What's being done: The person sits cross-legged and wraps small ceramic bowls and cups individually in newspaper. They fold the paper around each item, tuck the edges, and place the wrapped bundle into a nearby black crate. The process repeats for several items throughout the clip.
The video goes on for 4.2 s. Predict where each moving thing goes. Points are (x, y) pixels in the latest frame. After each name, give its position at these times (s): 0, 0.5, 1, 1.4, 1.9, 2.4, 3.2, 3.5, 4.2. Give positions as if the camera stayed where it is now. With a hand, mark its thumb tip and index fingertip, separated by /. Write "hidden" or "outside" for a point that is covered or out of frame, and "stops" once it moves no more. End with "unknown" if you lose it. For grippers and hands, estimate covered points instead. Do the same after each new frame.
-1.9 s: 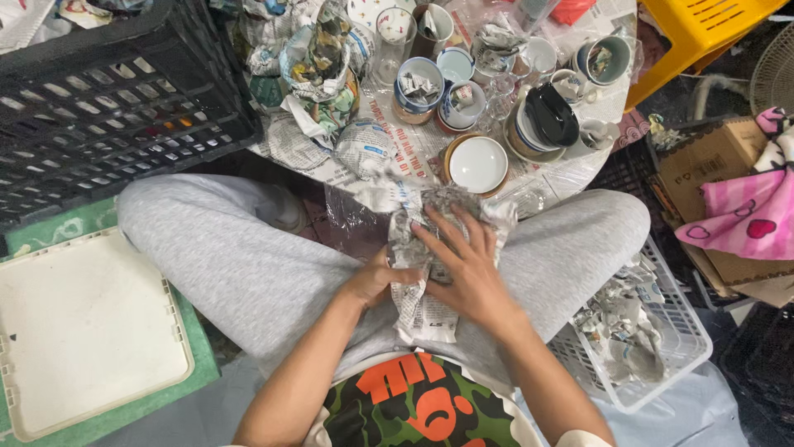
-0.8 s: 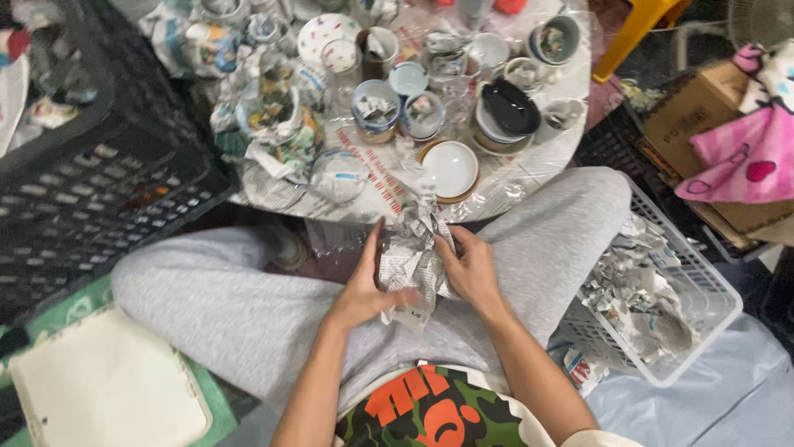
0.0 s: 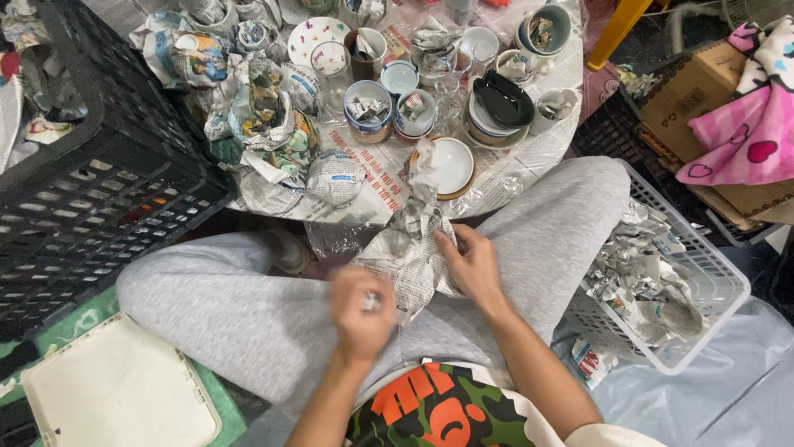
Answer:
round newspaper-wrapped dish: (409, 255) (400, 255) (411, 270) (410, 270) (415, 268) (425, 261) (387, 248) (390, 255) (406, 253)
left hand: (391, 280)/(381, 286) (430, 251)/(412, 211) (417, 251)/(413, 231) (417, 261)/(415, 245) (410, 247)/(402, 232) (452, 313)/(405, 219) (408, 272)/(397, 230) (401, 268)/(399, 227) (402, 270)/(402, 226)
right hand: (438, 235)/(441, 230) (431, 240)/(438, 238) (426, 246)/(425, 243) (426, 247)/(425, 237) (428, 238)/(429, 233) (435, 233)/(437, 228) (402, 297)/(398, 251) (392, 295)/(395, 254) (419, 253)/(415, 230)

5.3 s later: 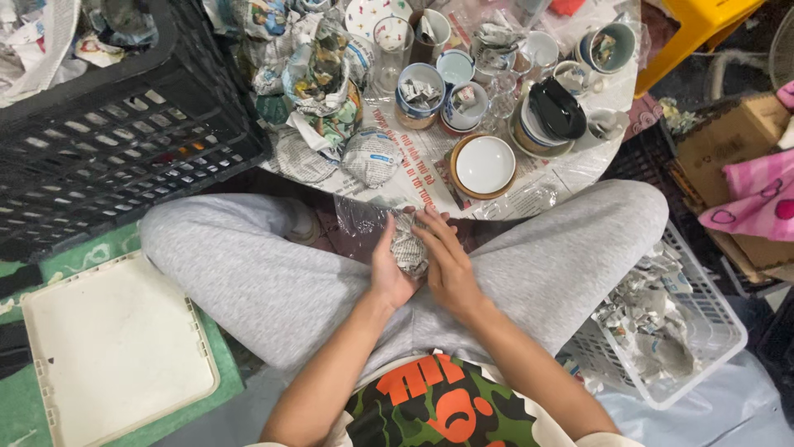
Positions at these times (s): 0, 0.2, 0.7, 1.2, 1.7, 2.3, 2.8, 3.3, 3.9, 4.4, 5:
round newspaper-wrapped dish: (411, 245) (402, 243) (392, 240) (392, 243) (391, 204) (393, 203) (394, 208) (384, 206) (400, 134) (379, 132) outside
left hand: (387, 216)/(431, 212) (385, 212)/(432, 209) (381, 215)/(421, 207) (376, 214)/(407, 210) (347, 202)/(372, 179) (365, 197)/(368, 170) (374, 205)/(383, 189) (363, 197)/(376, 188) (361, 166)/(355, 150) (378, 175)/(347, 139) (389, 169)/(396, 162)
right hand: (430, 247)/(414, 228) (395, 264)/(403, 223) (395, 255)/(393, 222) (375, 270)/(381, 228) (402, 206)/(399, 174) (421, 192)/(408, 182) (417, 200)/(403, 197) (401, 209)/(390, 203) (410, 141)/(403, 132) (390, 134)/(384, 132) outside

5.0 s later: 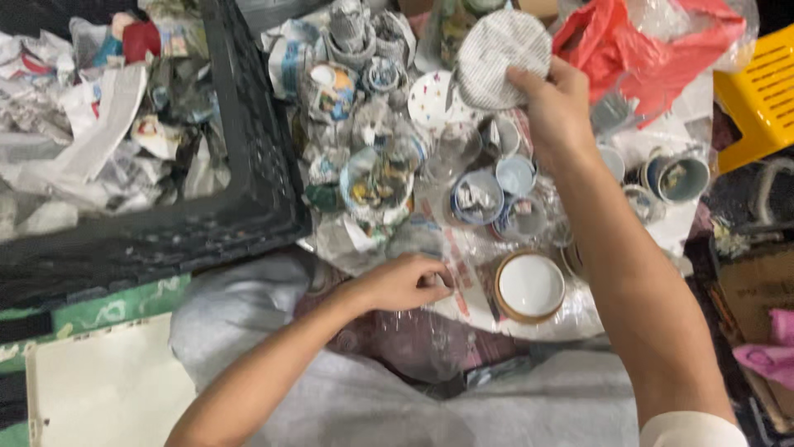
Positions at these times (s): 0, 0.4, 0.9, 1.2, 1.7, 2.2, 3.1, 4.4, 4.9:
round newspaper-wrapped dish: (502, 58) (418, 45) (390, 68) (387, 58) (384, 68) stops
crumpled newspaper sheet with blue headline: (475, 199) (475, 199) (475, 199) (475, 199) (475, 199) (480, 197) (497, 194) (439, 337) (452, 337)
left hand: (446, 295)/(452, 284) (440, 284)/(446, 276) (439, 276)/(446, 268) (436, 274)/(442, 265) (441, 266)/(446, 250) (440, 272)/(444, 244) (433, 289)/(436, 258) (436, 335)/(428, 318) (439, 354)/(434, 305)
right hand: (512, 68)/(508, 55) (429, 47)/(422, 40) (398, 69)/(402, 61) (403, 48)/(419, 41) (506, 210)/(508, 199) (490, 210)/(482, 179) (514, 210)/(527, 187) (444, 386)/(471, 330) (486, 340)/(477, 329)

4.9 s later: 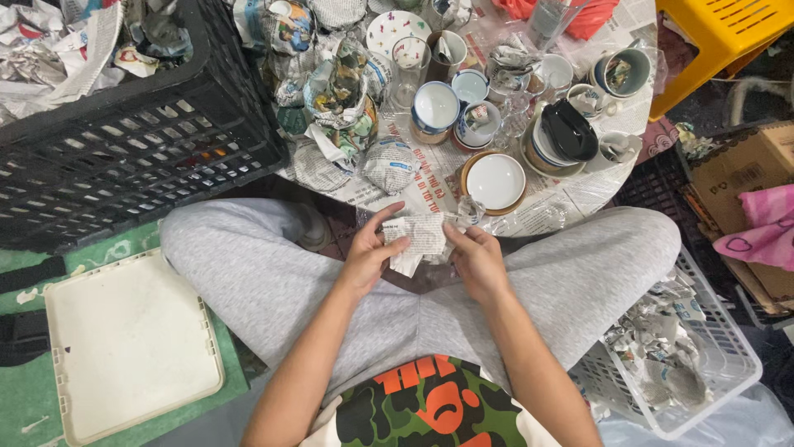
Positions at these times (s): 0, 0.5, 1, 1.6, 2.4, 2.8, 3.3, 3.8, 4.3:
crumpled newspaper sheet with blue headline: (422, 235) (429, 236) (430, 232) (410, 224) (428, 225) (411, 207) (403, 199) (402, 204) (396, 236)
left hand: (407, 242)/(401, 205) (398, 261)/(412, 213) (405, 236)/(410, 217) (386, 219)/(395, 212) (435, 258)/(397, 198) (382, 228)/(385, 206) (364, 214)/(364, 192) (343, 200)/(376, 188) (331, 191)/(370, 196)
right hand: (450, 228)/(444, 224) (458, 220)/(454, 211) (455, 221)/(451, 210) (429, 247)/(433, 218) (442, 234)/(441, 227) (445, 230)/(444, 216) (453, 225)/(460, 213) (464, 251)/(453, 228) (459, 272)/(442, 249)

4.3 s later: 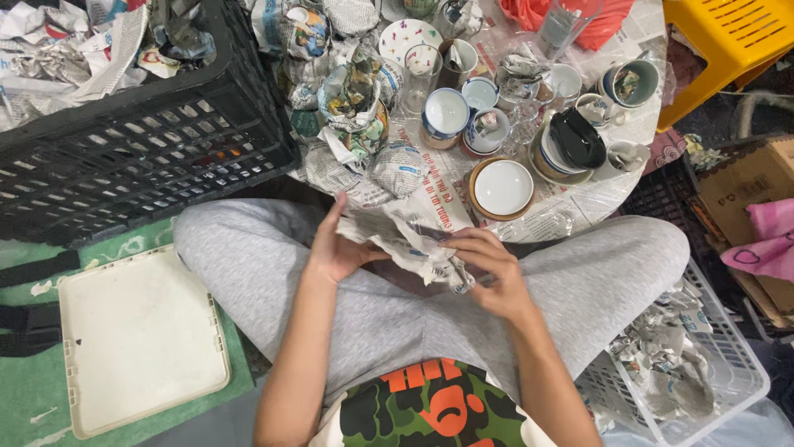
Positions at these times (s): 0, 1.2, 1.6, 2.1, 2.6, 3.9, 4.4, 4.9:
crumpled newspaper sheet with blue headline: (403, 241) (406, 241) (399, 221) (392, 210) (390, 214) (404, 234) (408, 243) (406, 258)
small blue-and-white ceramic bowl: (445, 112) (445, 112) (445, 112) (444, 109) (442, 103) (400, 218) (401, 229) (408, 232)
left hand: (340, 196)/(378, 201) (380, 208)/(381, 204) (368, 196)/(366, 197) (363, 195)/(357, 193) (363, 199)/(357, 197) (394, 223)/(402, 223) (393, 234)/(396, 224) (395, 228)/(408, 226)
right hand: (466, 278)/(449, 255) (442, 248)/(459, 205) (433, 214)/(450, 183) (428, 136)/(436, 124) (431, 125)/(437, 114) (417, 263)/(398, 242) (440, 197)/(436, 183) (414, 225)/(409, 212)

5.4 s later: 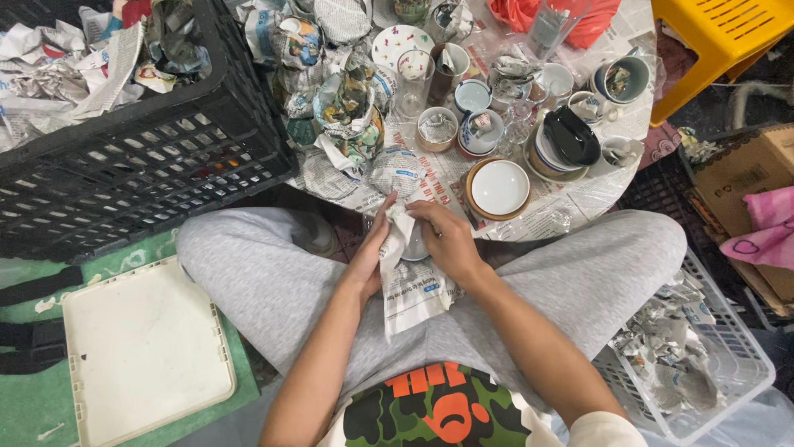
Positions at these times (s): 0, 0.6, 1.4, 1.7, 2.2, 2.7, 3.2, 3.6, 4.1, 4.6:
crumpled newspaper sheet with blue headline: (409, 271) (413, 274) (419, 278) (419, 276) (416, 263) (412, 262) (413, 268) (414, 270) (418, 259) (409, 239)
small blue-and-white ceramic bowl: (414, 242) (413, 247) (419, 253) (418, 248) (412, 240) (405, 243) (421, 245) (426, 257) (412, 243) (397, 228)
left hand: (384, 218)/(394, 197) (401, 236)/(402, 214) (405, 226)/(414, 221) (409, 228)/(412, 217) (398, 221)/(403, 209) (396, 233)/(392, 210) (395, 226)/(412, 216) (418, 238)/(420, 208) (399, 221)/(401, 209) (382, 214)/(383, 203)
right hand: (423, 223)/(413, 212) (422, 234)/(410, 215) (421, 232)/(414, 213) (414, 238)/(419, 191) (433, 223)/(435, 218) (420, 222)/(422, 210) (423, 227)/(420, 211) (422, 238)/(422, 224) (423, 240)/(429, 206) (429, 238)/(426, 228)

